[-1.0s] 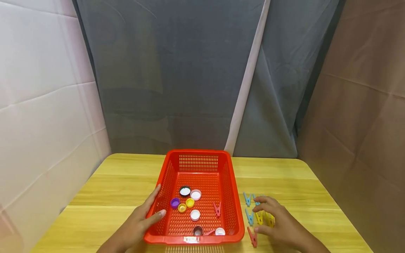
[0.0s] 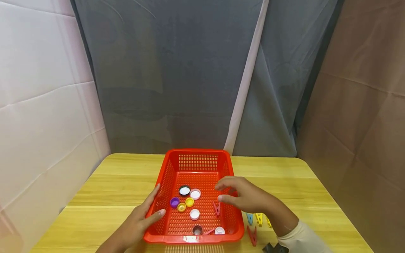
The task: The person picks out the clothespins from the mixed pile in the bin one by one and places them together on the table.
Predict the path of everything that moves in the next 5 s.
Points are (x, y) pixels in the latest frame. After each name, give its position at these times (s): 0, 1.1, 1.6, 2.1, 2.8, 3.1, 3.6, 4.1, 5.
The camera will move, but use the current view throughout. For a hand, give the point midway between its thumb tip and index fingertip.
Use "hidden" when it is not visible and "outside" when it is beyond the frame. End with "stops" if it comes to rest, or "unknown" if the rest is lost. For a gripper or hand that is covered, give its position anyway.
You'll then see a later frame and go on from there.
pink clothespin: (209, 232) (209, 232) hidden hidden (206, 228) (207, 229) (207, 226) (204, 223) (199, 212)
dark brown bottle cap: (197, 230) (197, 230) (197, 230) (197, 230) (194, 227) (194, 226) (193, 225) stops
right hand: (207, 196) (194, 226) (194, 231) (199, 232) (198, 231) (199, 230) (199, 230) (197, 227) (189, 213)

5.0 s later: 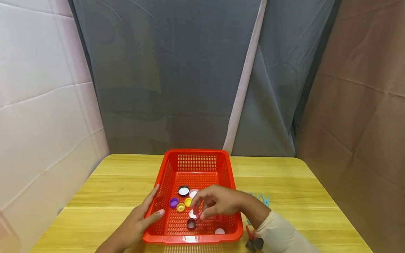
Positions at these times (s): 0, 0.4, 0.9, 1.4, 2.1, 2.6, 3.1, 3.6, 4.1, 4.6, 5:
pink clothespin: (198, 212) (202, 208) (203, 205) (206, 203) (204, 205) (210, 203) (219, 204) (234, 209) (251, 216) (264, 219) (266, 221)
right hand: (188, 213) (191, 210) (190, 209) (189, 208) (189, 209) (194, 203) (205, 206) (219, 209) (235, 215) (248, 218) (251, 220)

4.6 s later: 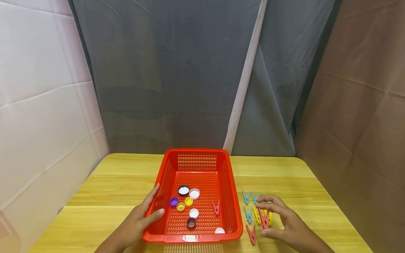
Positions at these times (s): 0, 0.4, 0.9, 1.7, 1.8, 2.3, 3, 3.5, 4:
pink clothespin: (265, 219) (266, 220) (263, 229) (262, 234) stops
right hand: (248, 218) (251, 220) (248, 229) (247, 235) (247, 235) (247, 234) (251, 237) stops

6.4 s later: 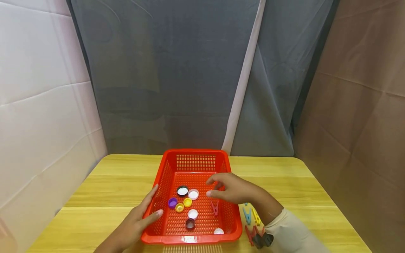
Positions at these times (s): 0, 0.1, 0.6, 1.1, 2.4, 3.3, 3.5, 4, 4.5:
pink clothespin: (215, 208) (215, 208) (215, 208) (215, 208) (209, 209) (206, 204) (206, 204) stops
right hand: (198, 190) (196, 193) (189, 197) (190, 204) (198, 211) (193, 208) stops

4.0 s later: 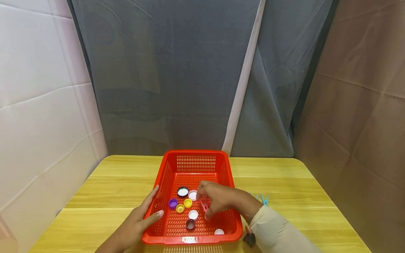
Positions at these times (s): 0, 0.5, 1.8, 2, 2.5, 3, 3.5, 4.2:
pink clothespin: (205, 205) (203, 206) (214, 201) (219, 201) (236, 203) (256, 209) (271, 214) (275, 226)
right hand: (193, 209) (192, 209) (198, 204) (203, 202) (219, 202) (238, 206) (256, 212) (259, 227)

